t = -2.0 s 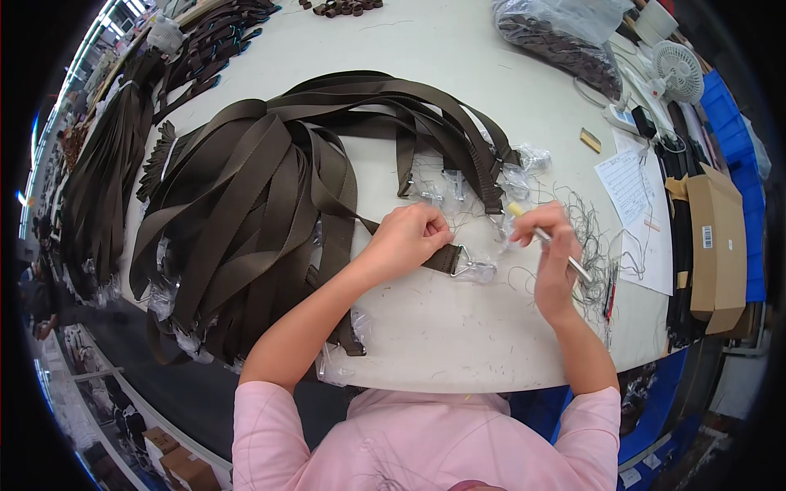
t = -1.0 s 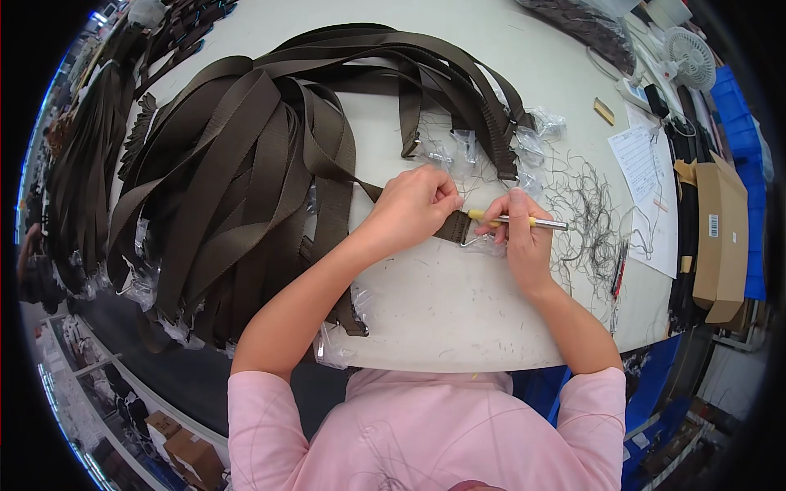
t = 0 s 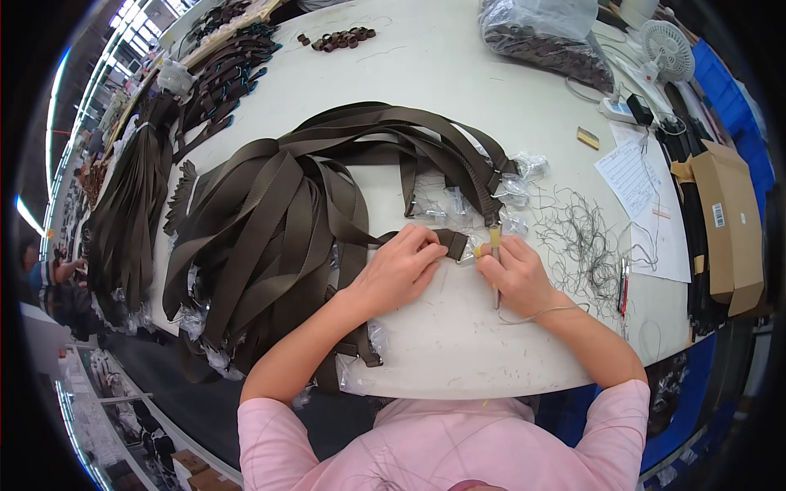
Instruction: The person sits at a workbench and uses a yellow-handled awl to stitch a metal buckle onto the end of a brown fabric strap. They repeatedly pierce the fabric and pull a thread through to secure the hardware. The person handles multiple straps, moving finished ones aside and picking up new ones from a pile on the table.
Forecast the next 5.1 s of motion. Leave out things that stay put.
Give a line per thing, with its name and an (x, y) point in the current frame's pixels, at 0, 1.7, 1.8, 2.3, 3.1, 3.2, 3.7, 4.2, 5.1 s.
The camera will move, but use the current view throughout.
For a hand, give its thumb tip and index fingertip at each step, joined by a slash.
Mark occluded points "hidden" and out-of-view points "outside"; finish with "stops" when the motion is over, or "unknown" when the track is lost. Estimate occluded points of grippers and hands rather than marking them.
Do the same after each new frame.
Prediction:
yellow-handled awl: (495, 260) (506, 256) (505, 257) (505, 256) (521, 257) (518, 258) (520, 259) (515, 260) (507, 267)
left hand: (431, 261)/(440, 251) (454, 246)/(444, 246) (454, 246)/(445, 246) (455, 239)/(448, 240) (461, 248)/(459, 246) (461, 245)/(458, 245) (464, 251)/(459, 250) (464, 250)/(458, 251) (441, 266)/(448, 253)
right hand: (483, 269)/(488, 266) (495, 234)/(483, 257) (495, 234)/(483, 257) (496, 232)/(484, 255) (523, 228)/(503, 259) (516, 231)/(498, 262) (516, 234)/(501, 265) (506, 236)/(494, 266) (500, 240)/(488, 273)

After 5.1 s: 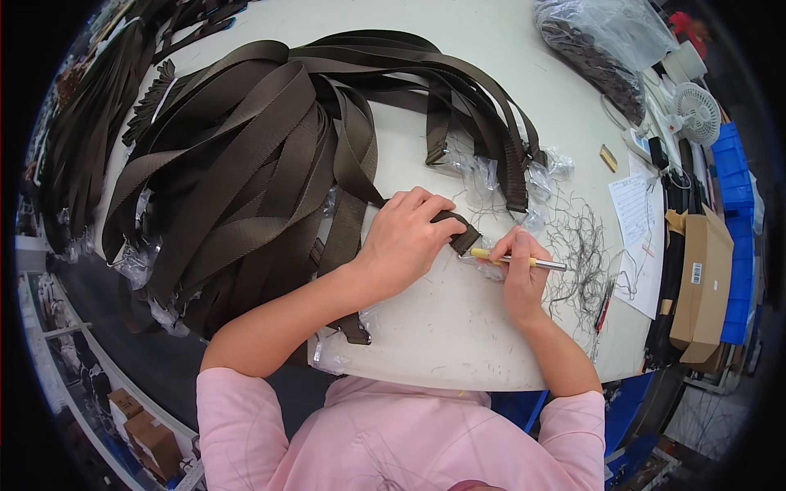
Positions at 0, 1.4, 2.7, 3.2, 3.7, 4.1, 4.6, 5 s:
yellow-handled awl: (518, 260) (521, 256) (514, 231) (510, 232) (534, 239) (578, 190) (603, 146) (503, 299)
brown strap with metal buckle: (354, 182) (357, 180) (349, 192) (345, 190) (349, 180) (345, 173) (200, 142) hidden
brown strap with metal buckle: hidden hidden hidden hidden hidden hidden (531, 77) (364, 184)
left hand: (444, 240)/(457, 228) (444, 239)/(457, 229) (440, 248)/(448, 239) (441, 247)/(448, 240) (401, 228)/(436, 210) (416, 258)/(430, 244) (140, 260)/(134, 213) (446, 296)/(468, 255)
right hand: (520, 231)/(494, 260) (524, 228)/(500, 256) (508, 201)/(485, 235) (502, 202)/(481, 235) (533, 209)/(509, 221) (561, 170)/(565, 165) (582, 148)/(594, 146) (478, 307)/(494, 306)

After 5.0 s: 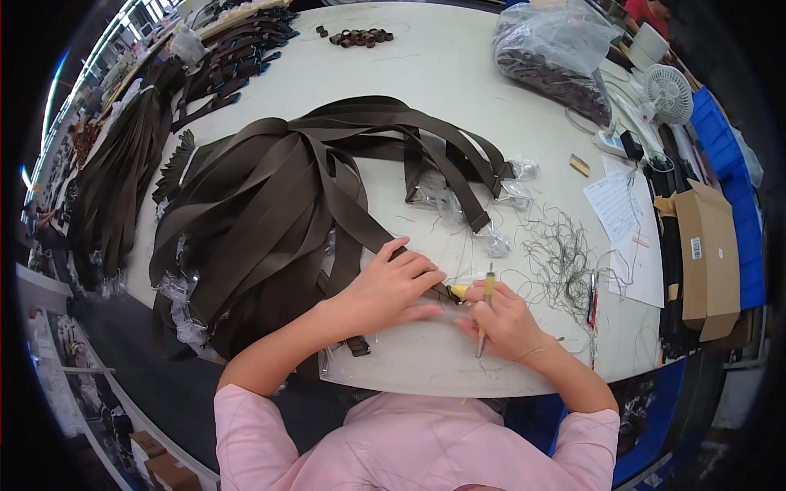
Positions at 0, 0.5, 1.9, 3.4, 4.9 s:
yellow-handled awl: (485, 307) (508, 272) (496, 288) (503, 262) (524, 257)
brown strap with metal buckle: (356, 223) (356, 218) (355, 234) stops
left hand: (434, 310)/(447, 271) (442, 268)/(442, 263) (429, 271)/(448, 249) (448, 259)/(444, 259) (432, 264)/(444, 249)
right hand: (465, 317)/(476, 313) (491, 279)/(497, 269) (481, 286)/(486, 281) (480, 239)/(471, 269) (520, 228)/(491, 257)

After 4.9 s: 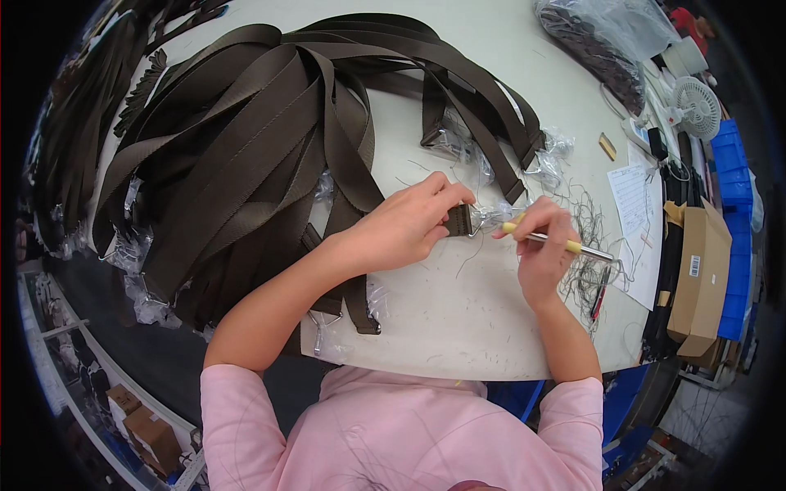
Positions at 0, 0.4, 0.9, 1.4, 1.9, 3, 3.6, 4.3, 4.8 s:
yellow-handled awl: (559, 243) (524, 226) (524, 224) (518, 227) (517, 225) (517, 225) (520, 239) (506, 213) (530, 229)
left hand: (443, 226)/(460, 210) (446, 227)/(449, 218) (446, 226)/(449, 217) (435, 234)/(449, 221) (437, 228)/(449, 216) (443, 219)/(458, 204) (434, 221)/(441, 194) (439, 234)/(445, 206) (453, 219)/(440, 217)
right hand: (561, 209)/(519, 234) (517, 195)/(495, 225) (516, 193)/(492, 225) (503, 198)/(486, 228) (503, 197)/(484, 226) (504, 195)/(484, 226) (490, 221)/(493, 209) (482, 213)/(492, 207) (540, 223)/(513, 197)

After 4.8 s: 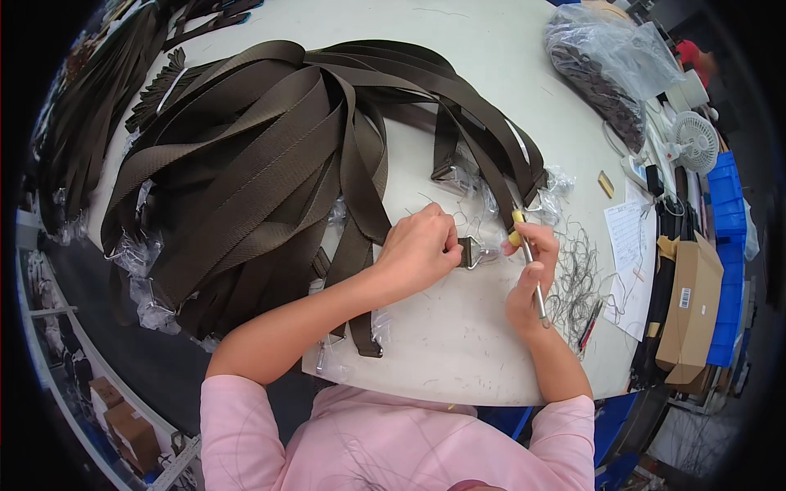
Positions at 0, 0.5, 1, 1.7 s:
right hand: (539, 260)/(514, 233) (522, 235)/(491, 269) (530, 234)/(498, 269) (529, 230)/(497, 262)

